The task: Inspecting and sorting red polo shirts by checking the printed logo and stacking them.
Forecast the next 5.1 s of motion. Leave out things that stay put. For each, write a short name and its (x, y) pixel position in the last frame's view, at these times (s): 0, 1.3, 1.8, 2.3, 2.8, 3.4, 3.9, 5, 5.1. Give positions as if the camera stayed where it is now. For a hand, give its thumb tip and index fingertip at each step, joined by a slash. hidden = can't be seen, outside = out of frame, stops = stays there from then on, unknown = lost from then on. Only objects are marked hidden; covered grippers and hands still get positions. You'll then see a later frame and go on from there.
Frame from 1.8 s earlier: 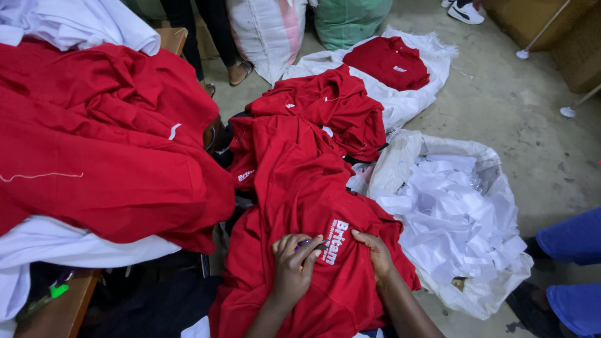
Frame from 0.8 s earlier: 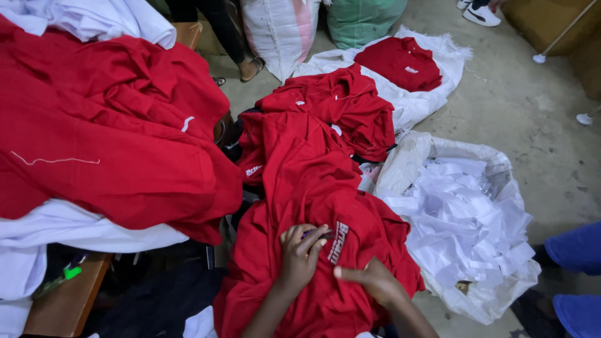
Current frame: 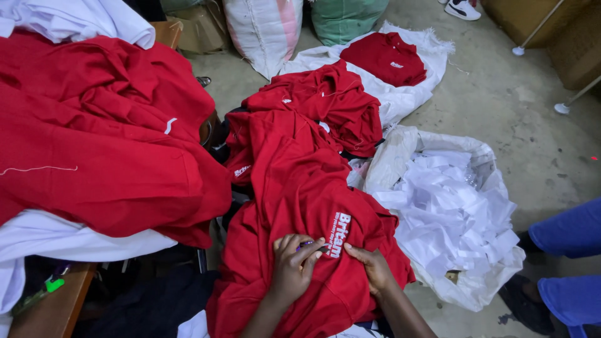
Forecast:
red polo shirt: (315, 235) (315, 235) (315, 235) (315, 234) (315, 236) (311, 242) (320, 245) (212, 308) (212, 308)
red polo shirt: (240, 157) (240, 157) (240, 157) (240, 157) (240, 157) (240, 157) (240, 157) (304, 163) (311, 182)
small purple thread snips: (308, 244) (310, 247) (310, 246) (310, 244) (310, 246) (333, 303) hidden (314, 213) (331, 242)
left hand: (319, 252)/(324, 241) (318, 251)/(324, 242) (318, 250)/(323, 239) (317, 249)/(323, 238) (319, 248)/(324, 239) (347, 299)/(362, 297) (250, 223)/(253, 214) (332, 209)/(346, 216) (351, 241)/(364, 247)
right hand: (346, 248)/(336, 244) (345, 249)/(335, 243) (346, 250)/(338, 246) (346, 251)/(338, 245) (347, 253)/(339, 247) (344, 270)/(338, 262) (385, 267)/(392, 223) (354, 155)/(324, 169) (346, 152)/(319, 165)

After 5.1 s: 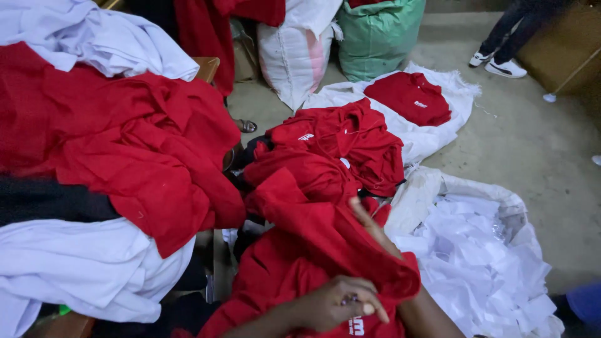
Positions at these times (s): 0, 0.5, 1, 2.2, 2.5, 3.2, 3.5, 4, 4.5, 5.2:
red polo shirt: (333, 235) (326, 265) (333, 286) (330, 296) (319, 302) (330, 292) stops
small purple thread snips: (349, 300) (307, 275) (263, 249) outside outside (315, 296) (309, 295) (310, 293) (311, 294) (313, 300)
left hand: (372, 303)/(385, 310) (273, 221)/(275, 205) (279, 233)/(292, 234) unknown
right hand: (370, 200)/(341, 209) (353, 268)/(343, 261) (362, 308)/(363, 293) (372, 269)/(362, 256) (354, 290)/(377, 291) (344, 293)/(338, 282) (346, 293)/(338, 282) (347, 294)/(340, 286) stops

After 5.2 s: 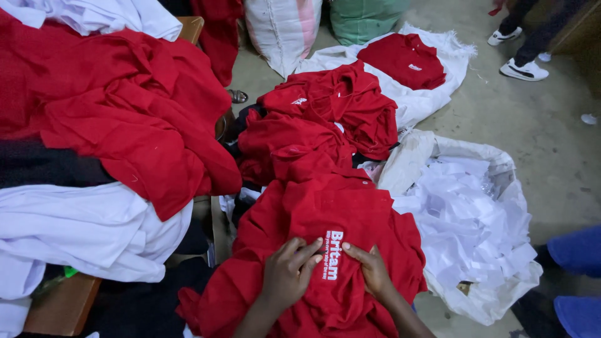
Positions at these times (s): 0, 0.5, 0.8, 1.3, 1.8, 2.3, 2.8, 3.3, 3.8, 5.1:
small purple thread snips: (308, 252) (309, 250) (309, 249) (321, 246) (322, 246) (316, 250) (317, 250) (311, 269) (307, 257) (312, 258)
left hand: (318, 256)/(320, 240) (317, 252)/(320, 238) (317, 251)/(321, 236) (329, 252)/(324, 235) (329, 251)/(324, 234) (323, 249)/(323, 234) (322, 247)/(323, 234) (325, 280)/(328, 265) (316, 264)/(316, 247) (317, 262)/(320, 250)
right hand: (344, 245)/(338, 238) (344, 246)/(336, 241) (343, 246)/(338, 243) (338, 264)/(334, 249) (333, 254)/(340, 266) (337, 266)/(333, 251) (338, 266)/(333, 252) (354, 250)/(351, 234) (333, 248)/(333, 235) (336, 249)/(334, 236)

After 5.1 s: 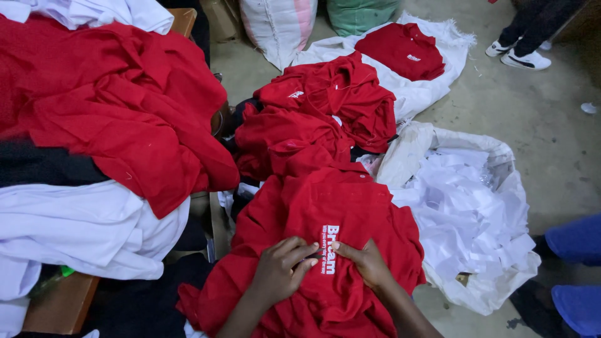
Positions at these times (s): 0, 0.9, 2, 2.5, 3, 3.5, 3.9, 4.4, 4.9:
small purple thread snips: (310, 254) (309, 253) (305, 267) (305, 274) (305, 270) (310, 266) (306, 267) (305, 279) (305, 277)
left hand: (315, 258)/(317, 246) (315, 254)/(317, 246) (316, 268)/(318, 255) (315, 275)/(316, 261) (316, 271)/(319, 260) (318, 267)/(320, 262) (313, 267)/(317, 260) (315, 282)/(316, 267) (314, 281)/(318, 267)
right hand: (334, 244)/(332, 231) (333, 245)/(331, 231) (335, 245)/(332, 235) (335, 244)/(332, 238) (335, 244)/(333, 233) (334, 244)/(331, 240) (339, 255)/(333, 241) (347, 252)/(340, 237) (347, 251)/(340, 237)

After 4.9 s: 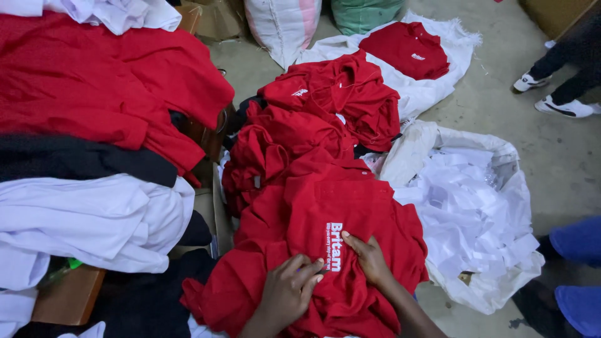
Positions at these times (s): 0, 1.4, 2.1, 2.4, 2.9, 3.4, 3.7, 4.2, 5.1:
red polo shirt: (331, 235) (333, 236) (330, 239) (330, 252) (305, 260) stops
red polo shirt: (258, 169) (258, 169) (258, 169) (250, 168) (255, 163) (241, 175) (283, 227) (10, 120) (83, 153)
red polo shirt: (305, 136) (305, 136) (305, 136) (305, 136) (305, 136) (305, 136) (305, 136) (305, 136) (332, 108)
small purple thread snips: (310, 271) (318, 270) (310, 272) (300, 255) (281, 223) (258, 187) (285, 232) (291, 204) (302, 150)
left hand: (319, 276)/(323, 262) (324, 273)/(329, 262) (333, 293)/(332, 259) (281, 182)/(262, 160) (281, 169)/(253, 148) (284, 190)/(290, 167) (313, 264)/(287, 185) outside (294, 140)/(323, 110)
right hand: (351, 247)/(344, 234) (352, 246)/(346, 233) (363, 259)/(353, 241) (365, 266)/(404, 278) (302, 220)/(303, 198) (305, 211)/(310, 156) (314, 202)/(320, 155) (309, 207)/(308, 191) (376, 148)/(340, 161)

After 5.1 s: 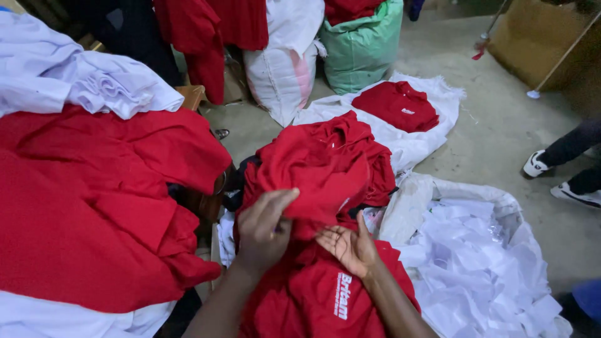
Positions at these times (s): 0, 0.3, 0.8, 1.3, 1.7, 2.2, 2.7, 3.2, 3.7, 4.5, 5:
red polo shirt: (310, 183) (292, 251) (286, 268) (295, 307) (292, 313) (302, 301) (303, 305) stops
small purple thread snips: (279, 228) (148, 292) outside (191, 330) (246, 321) (305, 311) (305, 308) (307, 311) (307, 310) (309, 316) (311, 315)
left hand: (272, 218)/(297, 191) (174, 286)/(175, 280) (139, 325)/(140, 318) outside/(315, 333) outside (311, 317)/(309, 291) (307, 316)/(309, 296) (307, 321)/(309, 300) (306, 320)/(308, 299) (310, 326)/(310, 301) (311, 325)/(311, 302)
right hand: (361, 212)/(327, 226) (366, 228)/(367, 225) (375, 222)/(366, 222) (365, 309)/(363, 317) (314, 292)/(314, 292) (336, 293)/(333, 286) (339, 294)/(335, 284) (340, 296)/(336, 288) (342, 296)/(339, 288) (341, 298)/(337, 290) (340, 301)/(338, 294)

